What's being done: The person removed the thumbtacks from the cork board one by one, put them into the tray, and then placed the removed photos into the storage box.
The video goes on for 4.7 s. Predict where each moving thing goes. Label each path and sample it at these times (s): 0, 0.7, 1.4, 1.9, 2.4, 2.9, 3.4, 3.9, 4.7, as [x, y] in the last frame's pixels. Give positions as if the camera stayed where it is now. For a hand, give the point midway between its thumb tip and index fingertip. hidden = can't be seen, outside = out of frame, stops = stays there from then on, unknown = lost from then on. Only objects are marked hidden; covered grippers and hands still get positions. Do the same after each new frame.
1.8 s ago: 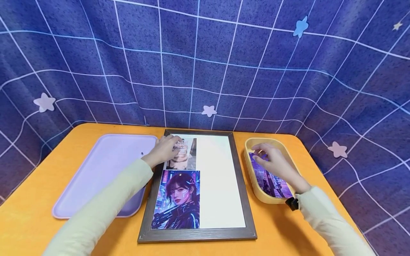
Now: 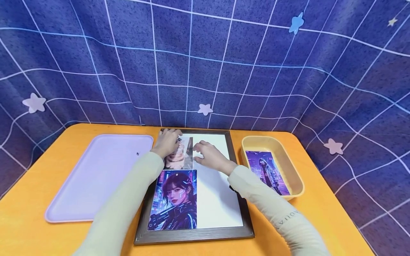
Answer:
right hand: [190, 154] [183, 159] stops

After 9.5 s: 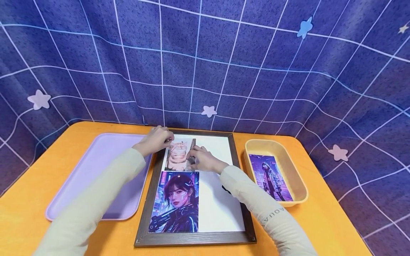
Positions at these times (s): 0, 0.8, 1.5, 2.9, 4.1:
small dark thumbtack: [170, 141] [146, 144] [139, 150] hidden hidden
left hand: [167, 142] [144, 144] [137, 149] [146, 142] [170, 142]

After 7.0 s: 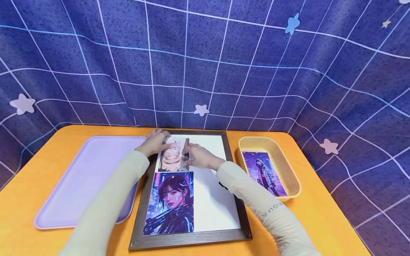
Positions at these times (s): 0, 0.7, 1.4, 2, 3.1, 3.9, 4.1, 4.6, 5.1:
left hand: [166, 141] [166, 141] [166, 141] [165, 139] [165, 138] [164, 135] [164, 134] [167, 131] [170, 126]
right hand: [180, 159] [193, 150] [220, 148] [243, 147] [282, 151] [282, 160] stops

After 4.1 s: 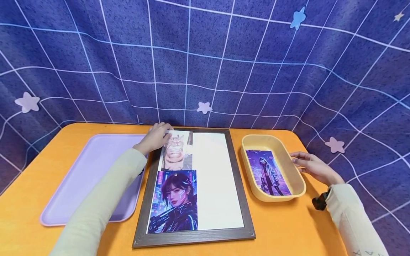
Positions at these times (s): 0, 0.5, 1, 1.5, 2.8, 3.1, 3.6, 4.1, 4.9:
cat photo: [177, 149] [178, 148] [179, 145] [181, 140] [212, 139] [225, 141] [246, 144] [261, 147] [266, 157]
left hand: [167, 132] [169, 129] [173, 124] [173, 120] [204, 117] [216, 119] [236, 121] [249, 124] [250, 136]

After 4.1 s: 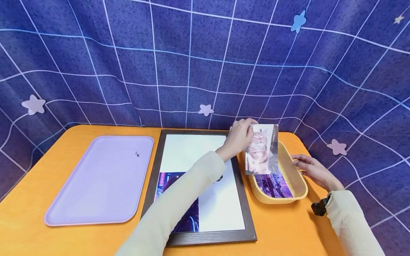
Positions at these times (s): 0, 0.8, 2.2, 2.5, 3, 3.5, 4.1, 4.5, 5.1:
cat photo: [262, 149] [267, 159] [267, 172] [267, 176] stops
left hand: [250, 126] [252, 137] [254, 151] [254, 152] [246, 150] [234, 150] [211, 151] [197, 156] [183, 166]
right hand: [287, 161] [287, 160] [287, 161] [287, 161] [288, 161] [290, 159] [286, 152] [271, 151] [244, 158]

